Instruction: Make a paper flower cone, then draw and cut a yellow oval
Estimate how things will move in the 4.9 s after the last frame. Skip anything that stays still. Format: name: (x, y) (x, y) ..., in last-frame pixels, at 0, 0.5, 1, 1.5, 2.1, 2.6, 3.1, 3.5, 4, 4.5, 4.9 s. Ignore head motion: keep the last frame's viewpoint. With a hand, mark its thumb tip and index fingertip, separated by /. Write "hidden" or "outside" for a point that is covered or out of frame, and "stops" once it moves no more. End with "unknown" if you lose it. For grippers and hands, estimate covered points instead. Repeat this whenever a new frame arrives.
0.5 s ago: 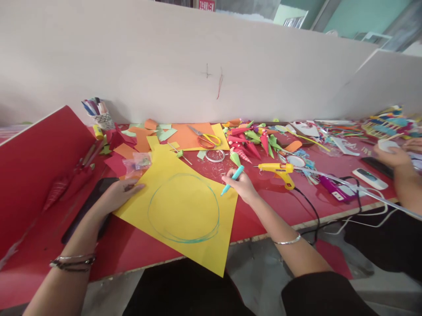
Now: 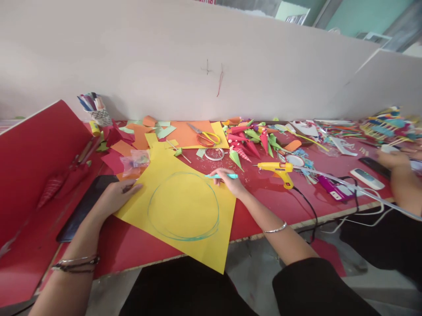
yellow paper sheet with drawn oval: (180, 207) (182, 203) (187, 204) (187, 205) (187, 205) (177, 192) (170, 193) stops
teal marker pen: (222, 176) (221, 175) (222, 175) (227, 178) (229, 179) (228, 174) (232, 191) (220, 196) (220, 201) (214, 168) (212, 169)
left hand: (142, 187)/(136, 194) (139, 195)/(136, 198) (138, 200)/(135, 207) (139, 200)/(135, 207) (139, 201)/(136, 204) (130, 197)/(127, 191) (214, 225)/(208, 204) (197, 234)/(203, 219) (194, 232)/(201, 221) stops
right hand: (218, 171)/(211, 177) (220, 169)/(215, 175) (220, 168)/(217, 176) (224, 167)/(222, 180) (227, 166)/(224, 180) (227, 172)/(220, 172) (230, 189)/(225, 188) (220, 191)/(218, 196) (218, 196)/(217, 201) (213, 164)/(212, 168) (211, 165)/(210, 169)

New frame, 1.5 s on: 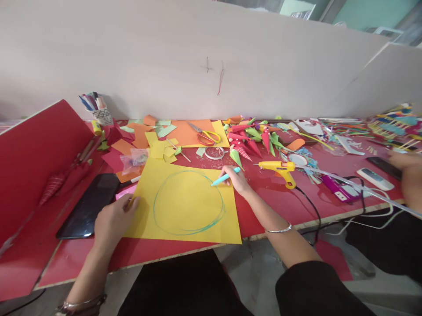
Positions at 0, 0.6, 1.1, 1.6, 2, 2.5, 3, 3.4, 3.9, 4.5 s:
yellow paper sheet with drawn oval: (185, 204) (185, 204) (175, 191) (168, 192) (171, 191) stops
teal marker pen: (226, 177) (228, 178) (227, 172) (230, 190) (219, 195) (219, 200) (213, 167) (211, 168) (216, 171) (221, 191)
left hand: (137, 198)/(134, 205) (137, 199)/(135, 203) (128, 195)/(125, 189) (212, 224)/(207, 203) (194, 233)/(201, 219) (191, 232)/(199, 220) stops
right hand: (223, 166)/(221, 179) (226, 164)/(223, 179) (225, 170)/(219, 171) (228, 188)/(224, 186) (218, 190)/(217, 195) (217, 195)/(216, 200) (211, 163)/(211, 167) (210, 164)/(209, 168) (215, 167)/(214, 172) (220, 186)/(218, 192)

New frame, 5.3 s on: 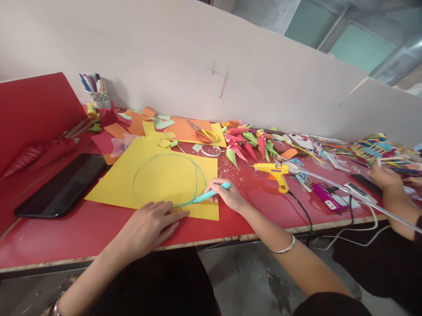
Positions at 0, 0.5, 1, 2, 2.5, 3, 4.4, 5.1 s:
yellow paper sheet with drawn oval: (162, 180) (162, 180) (162, 180) (162, 180) (162, 180) (163, 181) (171, 188) (179, 185)
teal marker pen: (211, 193) (212, 175) (210, 165) (214, 182) (211, 203) (222, 200) (226, 202) (225, 203)
left hand: (178, 221)/(189, 213) (177, 221)/(188, 214) (177, 222)/(188, 214) (177, 221)/(189, 213) (177, 222)/(189, 214) (108, 226)/(138, 205) (152, 246)/(178, 219) (168, 233)/(176, 215)
right hand: (211, 186)/(208, 195) (212, 169)/(209, 177) (210, 161)/(208, 166) (214, 177)/(210, 183) (211, 197)/(206, 203) (220, 197)/(215, 198) (225, 202)/(223, 202) (224, 201)/(222, 201)

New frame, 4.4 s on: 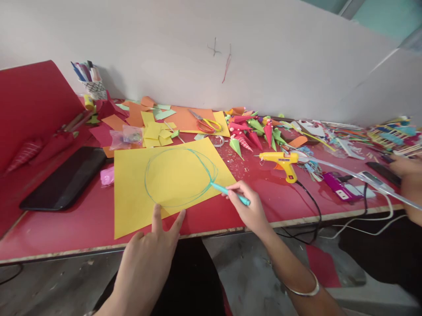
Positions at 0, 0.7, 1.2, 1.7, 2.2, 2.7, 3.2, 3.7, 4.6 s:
yellow paper sheet with drawn oval: (173, 180) (180, 177) (191, 184) (202, 192) (201, 197) (195, 206) (195, 204) (195, 200) (190, 186)
teal marker pen: (229, 193) (228, 194) (231, 190) (243, 170) (291, 161) (264, 153) (238, 151) (234, 141) (209, 121)
left hand: (155, 237)/(180, 211) (171, 224)/(178, 207) unknown
right hand: (229, 193)/(226, 193) (227, 192)/(225, 192) (230, 188)/(225, 184) (240, 171)/(236, 164) (296, 163)/(285, 155) (263, 154)/(254, 144) (228, 168)/(231, 160) (234, 153)/(227, 150) (205, 129)/(200, 123)

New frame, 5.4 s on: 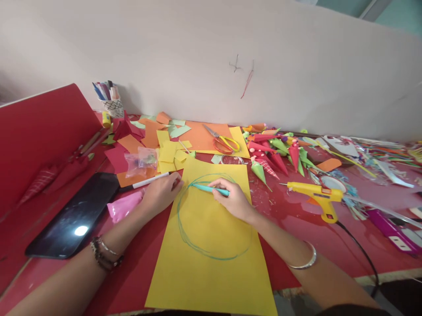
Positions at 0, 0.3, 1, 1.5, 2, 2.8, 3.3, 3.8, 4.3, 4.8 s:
teal marker pen: (210, 189) (207, 191) (209, 190) (201, 212) (202, 208) (204, 216) (205, 218) (233, 169) (264, 219) (267, 239)
left hand: (182, 182)/(179, 186) (182, 182)/(180, 185) (182, 182)/(180, 185) (182, 182)/(180, 185) (183, 181)/(180, 185) (183, 182)/(179, 185) (184, 182)/(180, 185) (177, 170)/(178, 168) (171, 215)/(215, 188) (198, 250)/(232, 199)
right hand: (214, 191)/(210, 188) (210, 195)/(206, 192) (211, 192)/(208, 191) (207, 212)/(202, 212) (205, 209)/(202, 207) (204, 210)/(207, 213) (205, 210)/(211, 212) (247, 161)/(238, 169) (288, 202)/(273, 213) (282, 217)/(270, 227)

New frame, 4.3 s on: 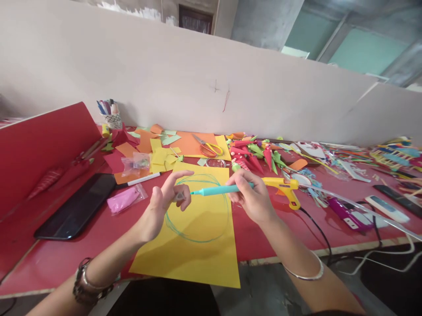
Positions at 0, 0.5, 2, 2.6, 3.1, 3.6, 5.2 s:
yellow paper sheet with drawn oval: (195, 219) (195, 219) (195, 219) (194, 218) (194, 217) (187, 193) (183, 172)
teal marker pen: (221, 190) (220, 207) (182, 265) (157, 223) (145, 203) stops
scissors with yellow and orange handles: (208, 147) (208, 147) (208, 147) (208, 147) (208, 147) (208, 147) (209, 129)
left hand: (155, 183)/(191, 174) (168, 193)/(201, 179) (184, 256)/(185, 241) unknown
right hand: (235, 177)/(229, 187) (229, 184)/(225, 195) (179, 261)/(173, 253) (208, 277)/(200, 253) (253, 242)/(235, 227) (239, 214)/(225, 211) (211, 141)/(214, 138)

